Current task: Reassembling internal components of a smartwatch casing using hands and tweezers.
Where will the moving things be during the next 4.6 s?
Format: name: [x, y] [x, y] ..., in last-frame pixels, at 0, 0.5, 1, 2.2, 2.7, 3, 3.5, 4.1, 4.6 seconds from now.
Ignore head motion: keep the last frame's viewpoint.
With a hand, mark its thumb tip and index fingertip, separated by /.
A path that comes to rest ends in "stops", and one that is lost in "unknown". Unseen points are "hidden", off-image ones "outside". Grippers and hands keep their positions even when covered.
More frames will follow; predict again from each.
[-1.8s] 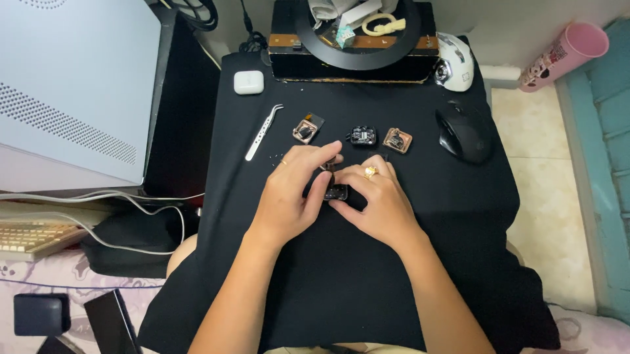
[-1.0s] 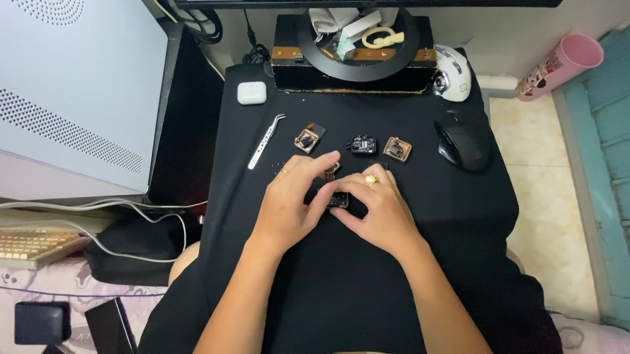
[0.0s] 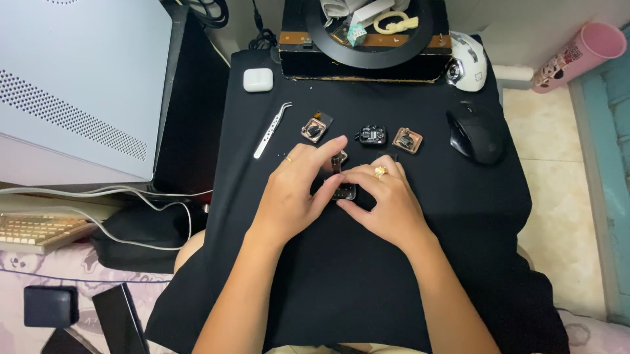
black precision screwdriver: [338, 166] [337, 167] [312, 155] [325, 161] [318, 159] [269, 135] [278, 139] stops
left hand: [339, 175]/[344, 140] [339, 179]/[341, 139] [319, 164]/[295, 115] [335, 177]/[319, 126] [329, 171]/[309, 123] [285, 146]/[271, 118] [290, 148]/[280, 124] stops
right hand: [342, 199]/[341, 184] [343, 199]/[341, 183] [342, 198]/[338, 181] [343, 199]/[339, 179] [343, 199]/[339, 178] [341, 199]/[338, 180] [341, 190]/[342, 189] [347, 183]/[348, 184] [342, 188]/[346, 189]

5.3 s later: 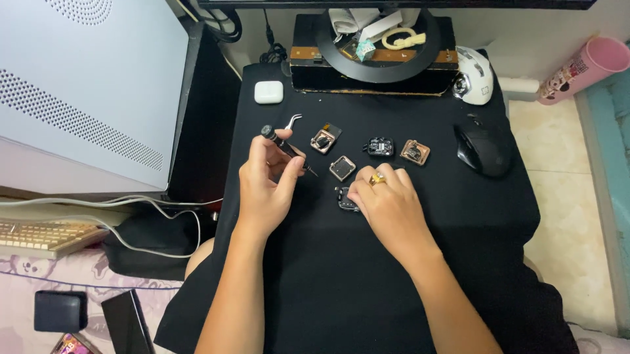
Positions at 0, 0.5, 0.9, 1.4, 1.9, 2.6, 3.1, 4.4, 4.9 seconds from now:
black precision screwdriver: [288, 149] [242, 140] [242, 139] [285, 147] [343, 172] [351, 178] [358, 182] stops
left hand: [299, 158]/[289, 134] [256, 140]/[234, 124] [258, 141]/[236, 125] [293, 154]/[274, 125] [346, 183]/[337, 139] [349, 188]/[357, 153] [358, 191]/[369, 161] [358, 189]/[368, 158] [358, 189]/[365, 157]
right hand: [348, 191]/[358, 196] [296, 167]/[307, 178] [295, 171]/[301, 172] [342, 207]/[353, 183] [347, 210]/[352, 195] [348, 209]/[353, 195] [353, 213]/[355, 192] [352, 215]/[359, 180] [351, 216]/[359, 174]

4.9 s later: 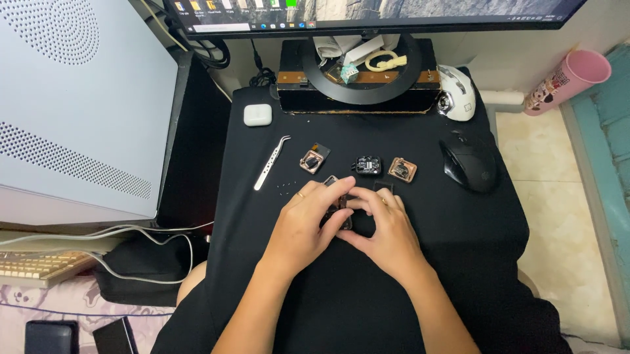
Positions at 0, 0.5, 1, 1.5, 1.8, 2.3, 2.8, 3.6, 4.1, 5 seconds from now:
left hand: [346, 210]/[351, 179] [344, 210]/[350, 178] [341, 208]/[349, 178] [345, 209]/[352, 180] [341, 205]/[352, 179] [344, 206]/[354, 184] [347, 207]/[357, 188] stops

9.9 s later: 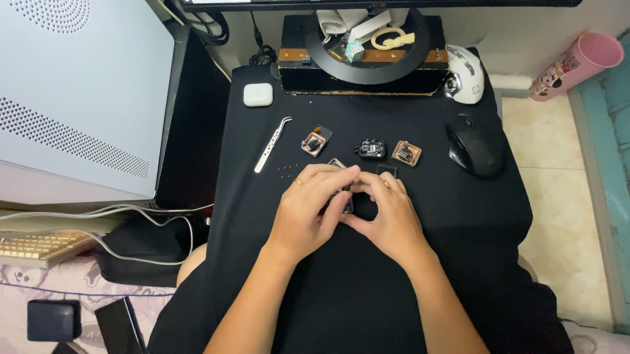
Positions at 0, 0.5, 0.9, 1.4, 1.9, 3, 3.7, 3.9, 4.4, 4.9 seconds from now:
left hand: [348, 190]/[359, 170] [346, 190]/[353, 169] [343, 187]/[351, 166] [343, 188]/[351, 165] [345, 191]/[350, 162] [343, 188]/[343, 158] [345, 192]/[351, 159] [345, 194]/[351, 158] [349, 195]/[349, 157] [346, 190]/[339, 152]

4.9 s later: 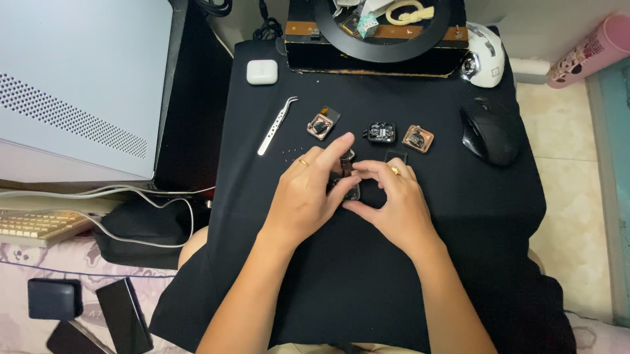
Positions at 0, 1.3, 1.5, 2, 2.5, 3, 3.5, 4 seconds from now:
black precision screwdriver: [346, 167] [246, 131] [244, 130] [243, 131] [327, 154] [341, 159] [341, 159] [354, 168]
left hand: [354, 175]/[349, 134] [265, 131]/[193, 102] [260, 130]/[189, 101] [261, 132]/[192, 101] [335, 164]/[313, 116] [345, 171]/[336, 123] [347, 173]/[340, 126] [356, 178]/[368, 142]
right hand: [349, 205]/[355, 170] [318, 165]/[323, 167] [297, 160]/[304, 161] [302, 145]/[305, 144] [346, 203]/[356, 174] [351, 202]/[358, 175] [351, 201]/[358, 175] [350, 204]/[364, 175]

